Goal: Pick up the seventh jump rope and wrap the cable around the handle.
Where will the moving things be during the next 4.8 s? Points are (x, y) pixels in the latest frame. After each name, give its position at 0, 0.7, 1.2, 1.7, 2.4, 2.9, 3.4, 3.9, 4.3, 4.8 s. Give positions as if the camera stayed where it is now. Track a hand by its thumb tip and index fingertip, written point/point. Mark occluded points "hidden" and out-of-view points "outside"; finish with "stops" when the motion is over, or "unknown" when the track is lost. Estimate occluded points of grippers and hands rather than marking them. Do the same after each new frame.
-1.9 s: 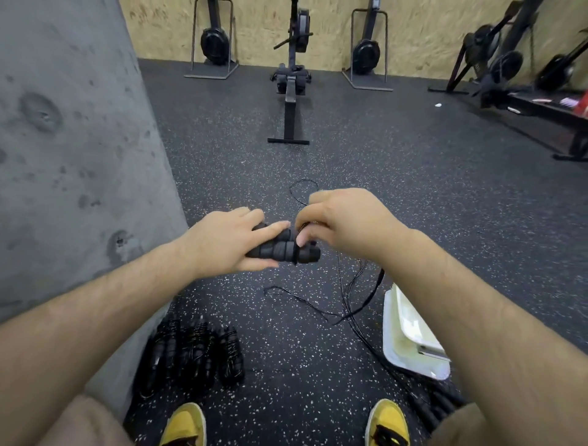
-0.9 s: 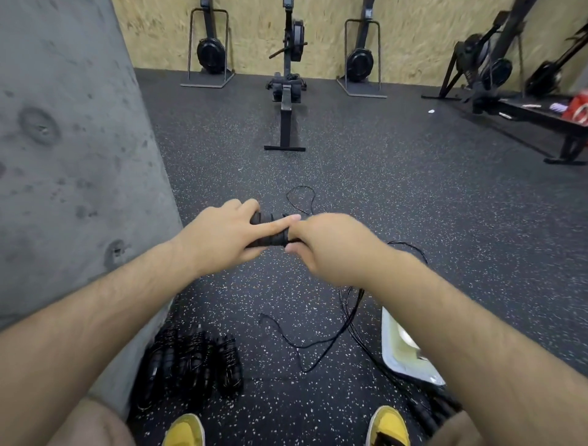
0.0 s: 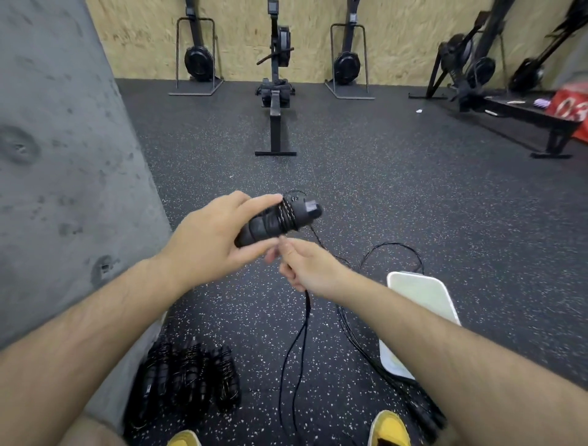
black jump rope: (278, 219) (267, 252) (283, 237) (252, 237) (306, 240) (260, 225) (308, 260) (261, 220) (281, 253) (292, 258)
left hand: (275, 242)/(277, 195) (253, 267)/(277, 238) (265, 265)/(266, 222) (244, 254)/(250, 230) (284, 265)/(283, 221) (244, 243)/(253, 209) (281, 274)/(286, 238) (245, 238)/(251, 199) (258, 251)/(272, 242) (287, 290)/(284, 208)
right hand: (278, 245)/(271, 268) (281, 236)/(281, 238) (283, 229)/(286, 241) (253, 261)/(261, 260) (283, 229)/(300, 246) (253, 264)/(265, 268) (291, 209)/(286, 216) (247, 265)/(253, 259) (263, 221)/(268, 224) (272, 220)/(282, 221)

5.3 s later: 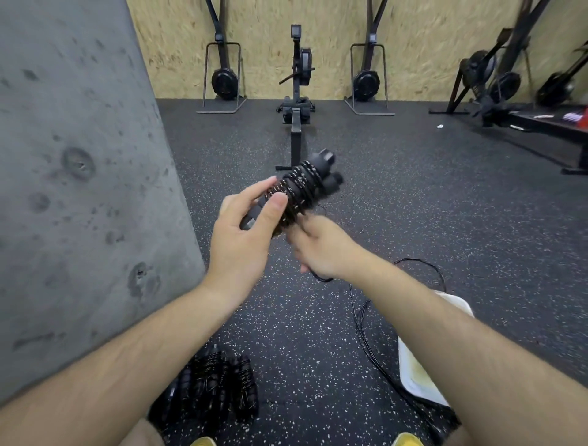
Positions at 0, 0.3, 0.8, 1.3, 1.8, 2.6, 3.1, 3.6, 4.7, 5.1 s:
black jump rope: (296, 189) (286, 201) (279, 190) (275, 172) (282, 176) (273, 175) (273, 172) (284, 178) (269, 226) (275, 238)
left hand: (281, 194)/(276, 175) (283, 215)/(274, 193) (270, 203)/(264, 188) (269, 198)/(279, 169) (264, 200)/(282, 167) (259, 206)/(263, 150) (262, 204)/(264, 146) (275, 210)/(278, 153) (264, 225)/(294, 184) (290, 235)/(292, 222)
right hand: (285, 229)/(286, 245) (281, 242)/(285, 248) (277, 224)/(280, 213) (269, 210)/(262, 180) (274, 204)/(262, 183) (311, 186)/(303, 177) (303, 204)/(296, 182) (301, 200)/(293, 193) (269, 210)/(258, 209) (284, 223)/(284, 214)

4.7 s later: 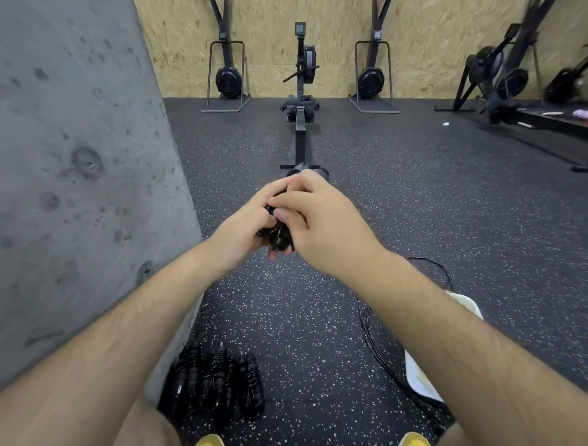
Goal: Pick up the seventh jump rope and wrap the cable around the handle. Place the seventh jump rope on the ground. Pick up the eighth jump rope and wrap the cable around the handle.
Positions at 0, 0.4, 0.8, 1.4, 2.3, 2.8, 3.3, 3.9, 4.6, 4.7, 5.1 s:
black jump rope: (278, 225) (282, 236) (289, 244) (269, 189) (200, 298) (242, 353) (252, 369) (247, 370) (241, 371) stops
black jump rope: (427, 414) (427, 414) (427, 414) (427, 414) (427, 414) (427, 414) (427, 414) (427, 414) (404, 357) (404, 353) (411, 320)
black jump rope: hidden hidden hidden (482, 431) (482, 431) (482, 431) (482, 431) (482, 431) (482, 431) (482, 431) (442, 393)
left hand: (273, 223)/(303, 182) (300, 234)/(302, 221) (305, 256)/(319, 221) (271, 233)/(265, 180) (197, 306)/(191, 284) (240, 357)/(237, 338) (251, 351)/(247, 338) (358, 320)/(354, 319) (384, 377)/(390, 376) (383, 373)/(389, 372) (376, 339)/(384, 336)
right hand: (279, 209)/(268, 207) (293, 222)/(293, 212) (306, 198)/(303, 196) (251, 196)/(275, 197) (189, 325)/(192, 279) (231, 368)/(243, 328) (254, 352)/(253, 337) (357, 338)/(359, 330) (402, 393)/(401, 389) (400, 386)/(403, 388) (393, 349)/(396, 359)

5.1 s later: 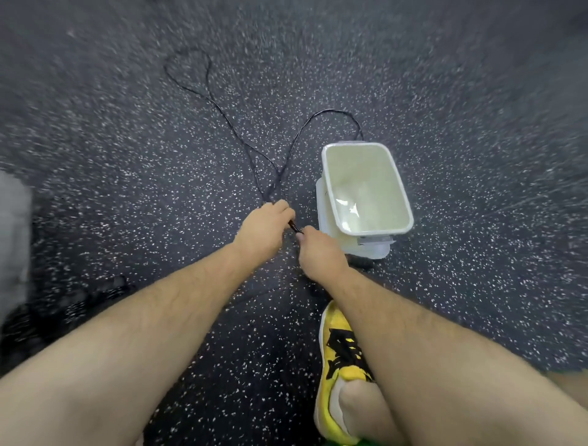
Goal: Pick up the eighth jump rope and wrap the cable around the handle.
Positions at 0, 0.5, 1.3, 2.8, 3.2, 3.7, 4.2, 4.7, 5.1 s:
black jump rope: (294, 227) (260, 303) (245, 324) (164, 325) (192, 244) (157, 197) (114, 161) (109, 131) (131, 147)
black jump rope: (356, 261) (281, 314) (280, 330) (251, 320) stops
left hand: (279, 225)/(289, 219) (272, 285)/(272, 273) (235, 268)/(239, 282) outside unknown
right hand: (299, 233)/(305, 243) (262, 234)/(261, 250) (243, 284)/(250, 265) outside unknown

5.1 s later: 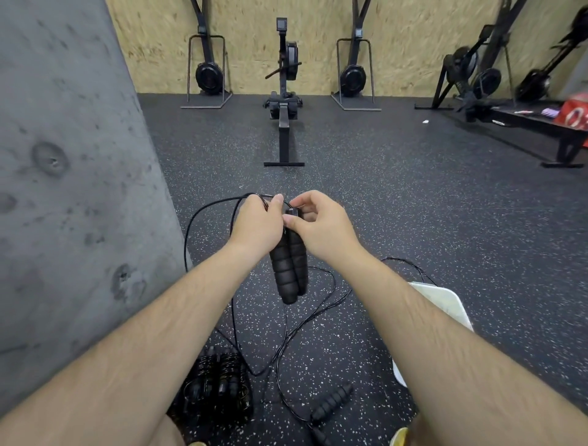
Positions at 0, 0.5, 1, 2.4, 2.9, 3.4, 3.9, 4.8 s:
black jump rope: (289, 262) (289, 257) (282, 226) (297, 220) (287, 225) (275, 201) (243, 241) (285, 265)
left hand: (277, 193)/(270, 210) (287, 194)/(292, 191) (273, 185)/(268, 177) (296, 242)/(287, 190) (279, 248)/(288, 195) (266, 228)/(268, 172) (227, 262)/(246, 219) (267, 282)/(272, 233)
right hand: (284, 216)/(292, 206) (283, 210)/(297, 199) (261, 243)/(288, 186) (303, 239)/(305, 197) (287, 250)/(298, 185) (181, 274)/(188, 263) (272, 248)/(264, 254) (310, 238)/(314, 242)

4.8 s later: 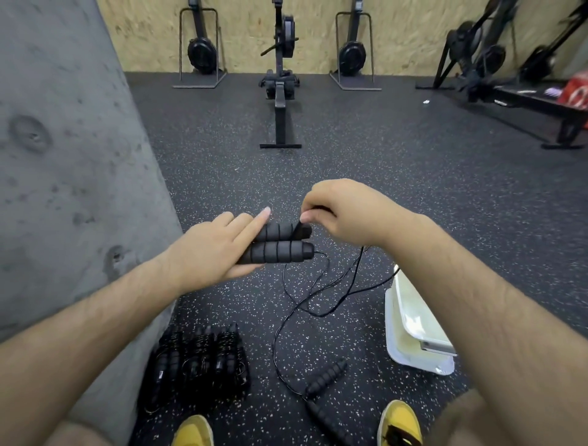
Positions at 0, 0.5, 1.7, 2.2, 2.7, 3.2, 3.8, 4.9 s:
black jump rope: (277, 243) (272, 227) (262, 221) (274, 212) (254, 206) (280, 231) (274, 207) (261, 184)
left hand: (259, 260)/(264, 211) (245, 253)/(241, 214) (261, 236)/(242, 199) (271, 233)/(258, 184) (254, 219)/(237, 179) (276, 248)/(271, 199) (273, 221)/(270, 183) (266, 208)/(262, 157)
right hand: (302, 215)/(307, 220) (297, 200)/(305, 204) (304, 208)/(299, 212) (291, 205)/(275, 208) (263, 242)/(277, 252) (287, 199)/(288, 208) (263, 245)/(262, 254) (261, 224)/(261, 229)

